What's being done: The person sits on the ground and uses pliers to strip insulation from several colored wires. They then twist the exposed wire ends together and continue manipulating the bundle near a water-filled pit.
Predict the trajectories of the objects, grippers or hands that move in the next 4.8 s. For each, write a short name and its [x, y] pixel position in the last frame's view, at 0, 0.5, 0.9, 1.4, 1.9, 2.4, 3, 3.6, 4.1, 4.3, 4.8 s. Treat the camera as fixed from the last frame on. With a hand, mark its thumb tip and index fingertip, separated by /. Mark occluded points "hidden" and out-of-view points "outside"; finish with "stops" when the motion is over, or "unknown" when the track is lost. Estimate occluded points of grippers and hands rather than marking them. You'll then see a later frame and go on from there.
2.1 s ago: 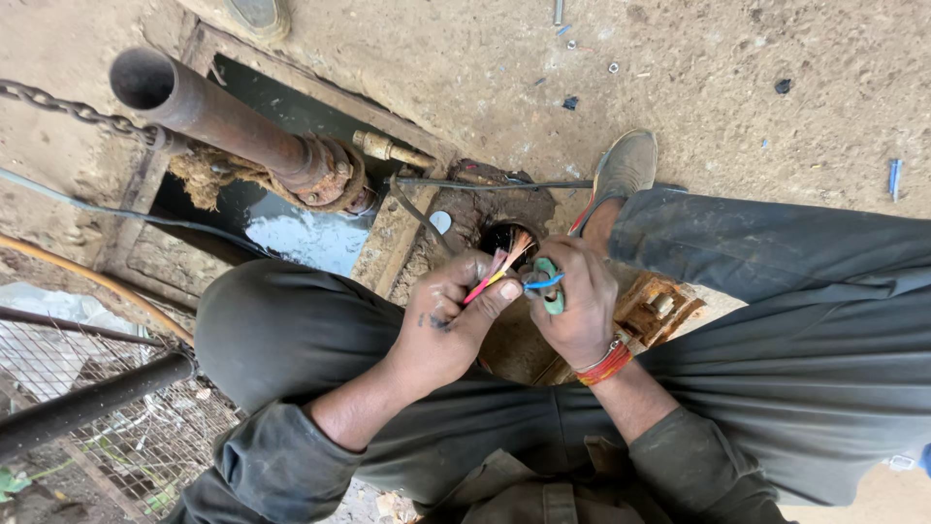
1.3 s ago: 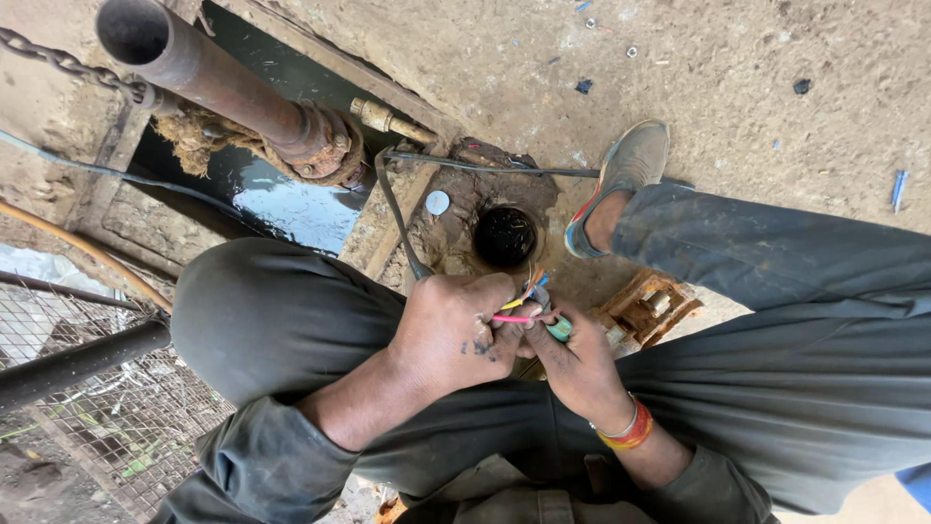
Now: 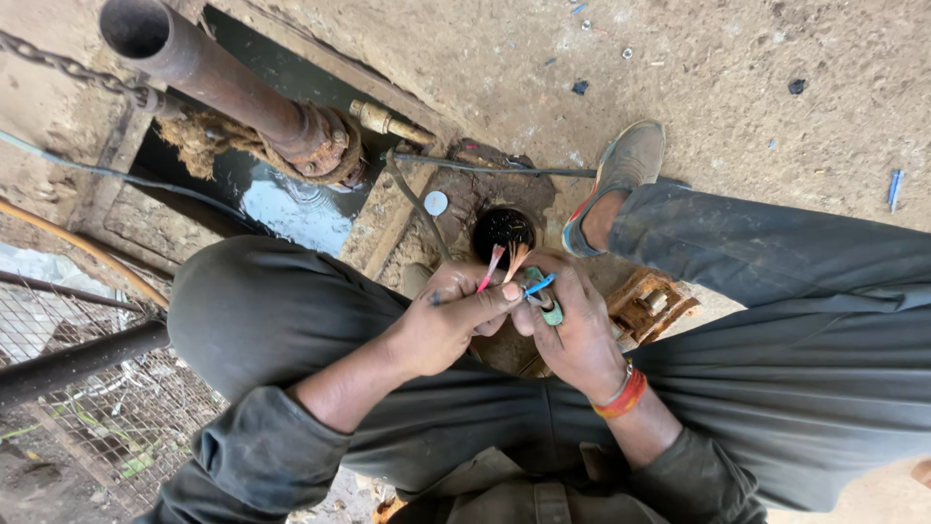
green-handled pliers: [543, 295] [549, 322] [547, 323] [577, 298] outside hidden hidden hidden hidden outside outside
cable with stripped colored wires: [498, 282] [502, 309] [494, 302] [450, 261] [515, 291] [602, 307] [485, 310] [480, 365] stops
gray cable with taped end: [509, 170] [509, 170] [509, 170] [509, 170] [509, 170] [509, 170] [509, 170] [509, 170] [592, 198] [599, 177] [559, 203]
left hand: [514, 290]/[519, 325] [522, 331]/[518, 304] [497, 317]/[487, 305] [505, 250]/[465, 268] [523, 313]/[517, 299] [666, 344]/[669, 296] [553, 363]/[547, 353] [572, 334]/[564, 324] [583, 207]/[563, 197] [587, 183]/[562, 171] [553, 219]/[535, 197]
right hand: [523, 300]/[534, 258] [530, 321]/[523, 309] [515, 321]/[514, 317] [584, 292]/[556, 296] outside [845, 277]/[847, 235] [819, 272]/[804, 242] [798, 276]/[778, 248] [833, 281]/[805, 254] [849, 312]/[820, 282] [897, 368]/[859, 317]

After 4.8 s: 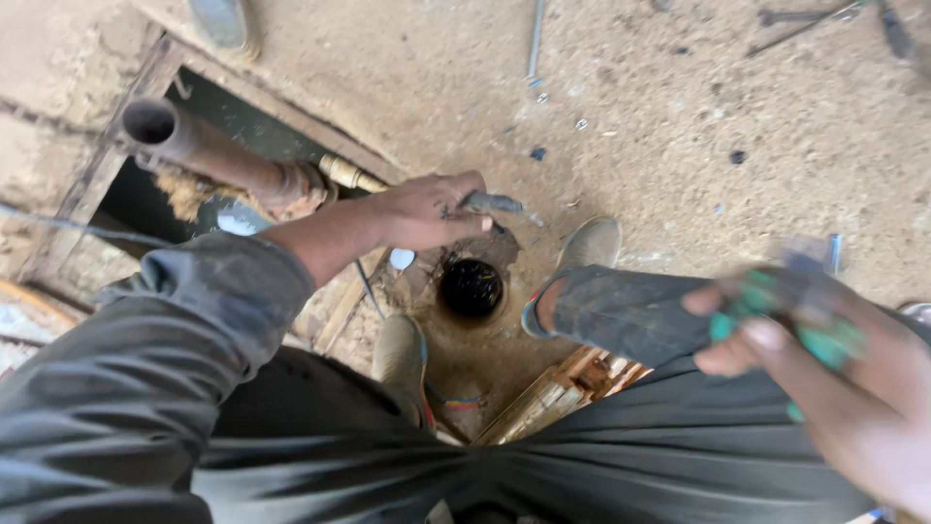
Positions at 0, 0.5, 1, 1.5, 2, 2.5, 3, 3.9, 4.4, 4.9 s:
green-handled pliers: [793, 309] [506, 266] [502, 283] [510, 277] [540, 251] [498, 266] [501, 276] [499, 256] [470, 225] [405, 231]
gray cable with taped end: [487, 202] [401, 282] [428, 267] [433, 265] [438, 266] [436, 279] [439, 257] [431, 279] [401, 219] [374, 216]
left hand: [486, 220]/[477, 206] [414, 294]/[412, 276] [424, 277]/[422, 276] [420, 271]/[422, 268] [420, 269]/[428, 257] [417, 285]/[427, 269] [435, 263]/[432, 246] [431, 279]/[431, 267] unknown
right hand: [747, 326]/[724, 291] [520, 296]/[501, 233] [540, 309]/[515, 249] [539, 299]/[527, 253] [513, 254]/[515, 260] [474, 278]/[479, 283] [473, 281]/[485, 273] [478, 248]/[485, 258] [436, 215]/[439, 220] [383, 228]/[372, 229]

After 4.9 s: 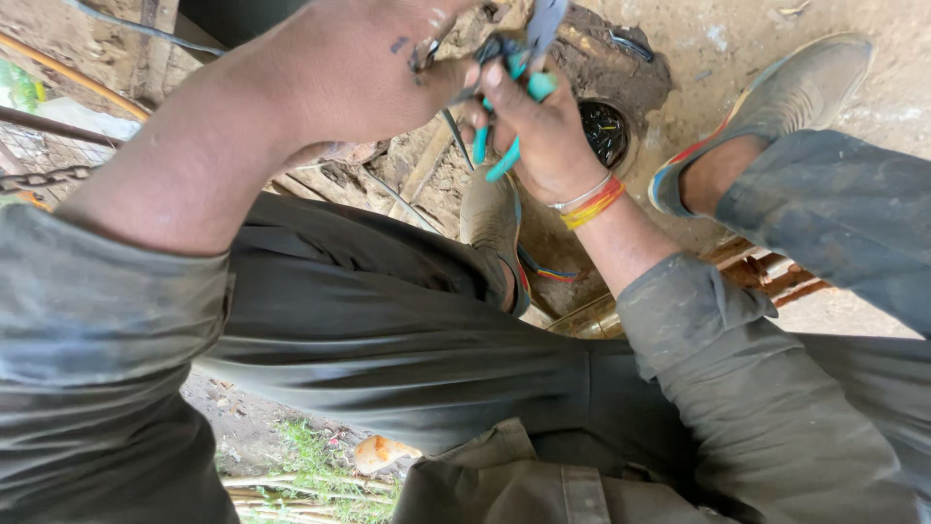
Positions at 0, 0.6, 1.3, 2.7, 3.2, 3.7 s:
green-handled pliers: [527, 80] [494, 95] [499, 74] [472, 95] [539, 47] [504, 87]
gray cable with taped end: [492, 52] [454, 103] [460, 43] [417, 92] [466, 94] [449, 104]
strip of black tape: [492, 48] [457, 94] [460, 27] [434, 40] [460, 29] [432, 32]
left hand: [469, 77]/[481, 19] [438, 100]/[454, 73] [469, 0]/[464, 10] outside [423, 54]/outside [432, 5]/outside
right hand: [495, 74]/[478, 75] [472, 113]/[453, 106] [454, 81]/[448, 83] [432, 111]/[441, 101] [490, 49]/[492, 42] [464, 89]/[471, 84]

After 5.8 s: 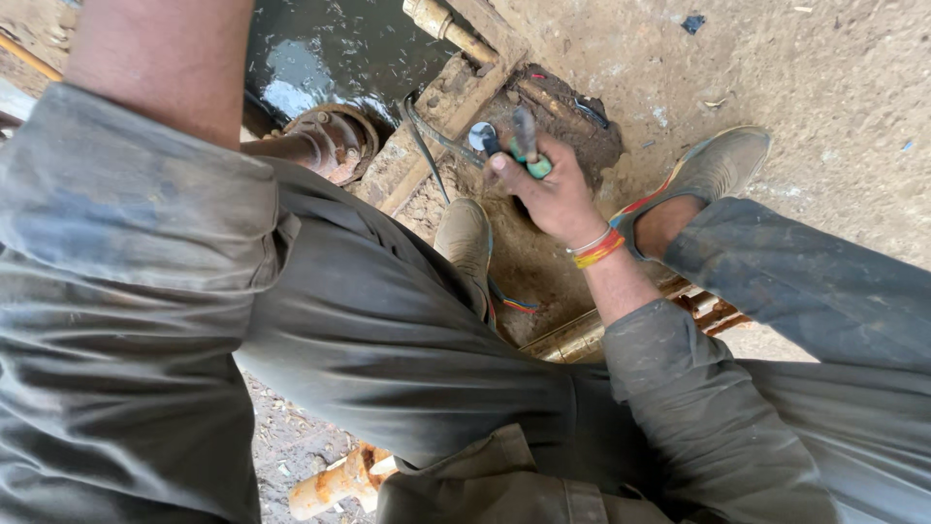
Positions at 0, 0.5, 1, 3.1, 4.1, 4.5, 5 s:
green-handled pliers: [529, 154] [551, 149] [547, 148] [544, 139] [513, 150] [529, 142] [523, 146]
gray cable with taped end: [487, 148] [498, 162] [500, 160] [505, 134] [474, 148] [492, 142] [484, 139]
right hand: [495, 164]/[497, 158] [513, 151]/[519, 147] [510, 152]/[517, 145] [517, 137]/[517, 121] [480, 144]/[477, 149] [501, 140]/[494, 143] [492, 143]/[487, 138]

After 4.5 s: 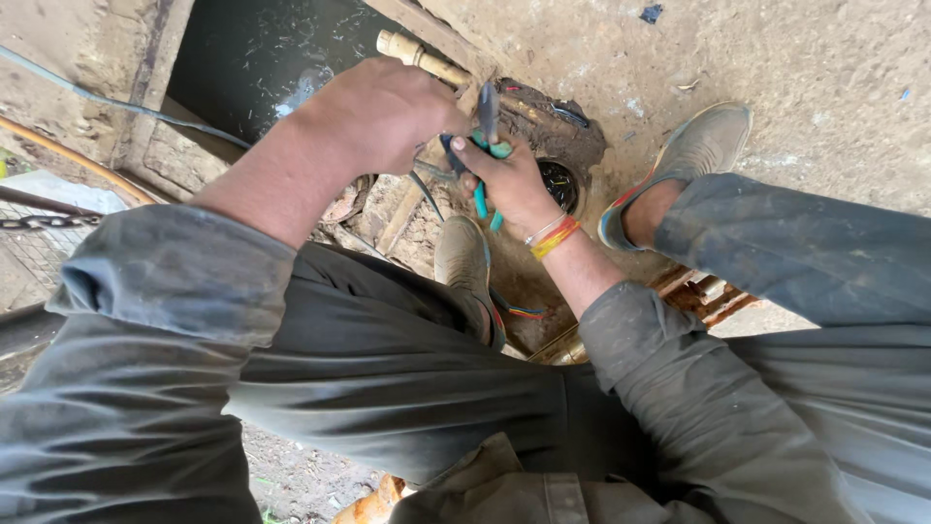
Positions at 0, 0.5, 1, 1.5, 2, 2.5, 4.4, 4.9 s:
green-handled pliers: [487, 143] [483, 148] [489, 142] [484, 149] [484, 149] [481, 156] [504, 152] [499, 156]
gray cable with taped end: [449, 148] [443, 147] [450, 138] [441, 140] [441, 151] [445, 141] [468, 151] [463, 159]
strip of black tape: hidden hidden [453, 107] [452, 104] hidden hidden hidden outside
left hand: [411, 146]/[454, 134] [439, 106]/[421, 103] [456, 81]/[447, 79] [464, 59]/[452, 67] [460, 135]/[461, 132] [450, 95]/[431, 98] unknown
right hand: [459, 145]/[455, 149] [450, 150]/[446, 145] [455, 147]/[455, 144] [451, 156]/[451, 149] [450, 154]/[447, 146] [452, 157]/[448, 152] [473, 151]/[474, 152] [468, 157]/[465, 158]

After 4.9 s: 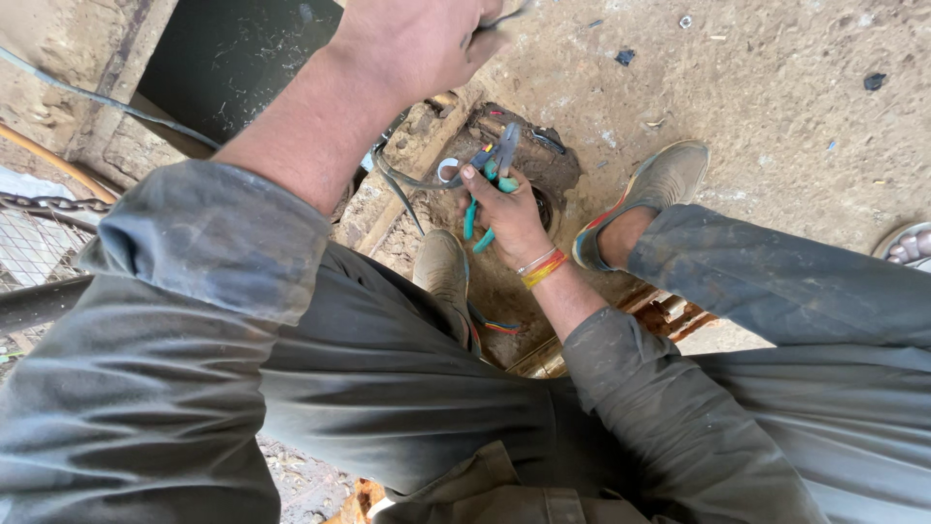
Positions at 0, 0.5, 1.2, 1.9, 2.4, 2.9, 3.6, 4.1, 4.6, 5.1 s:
green-handled pliers: [498, 175] [485, 183] [510, 174] [522, 165] hidden hidden hidden [518, 174] [522, 190] [517, 226]
gray cable with taped end: [463, 175] [453, 173] [477, 171] [505, 159] [368, 188] hidden hidden hidden [483, 183] [467, 224]
strip of black tape: [506, 16] [509, 43] [369, 78] [201, 119] hidden hidden hidden [237, 260] hidden hidden
left hand: [486, 41]/[481, 12] [514, 69]/[503, 45] [446, 129]/[456, 119] [211, 162]/[220, 169] [145, 309]/[145, 313] [233, 308]/[177, 281] [270, 274]/[179, 279] [246, 269]/[248, 245] [402, 272]/[376, 238] [455, 249]/[447, 226]
right hand: [467, 174]/[464, 173] [457, 183]/[454, 178] [480, 176]/[480, 172] [500, 172]/[503, 180] [522, 188]/[525, 190] [486, 187]/[487, 183] [488, 195]/[481, 182] [497, 193]/[487, 178] [497, 177]/[498, 178] [487, 249]/[486, 237]

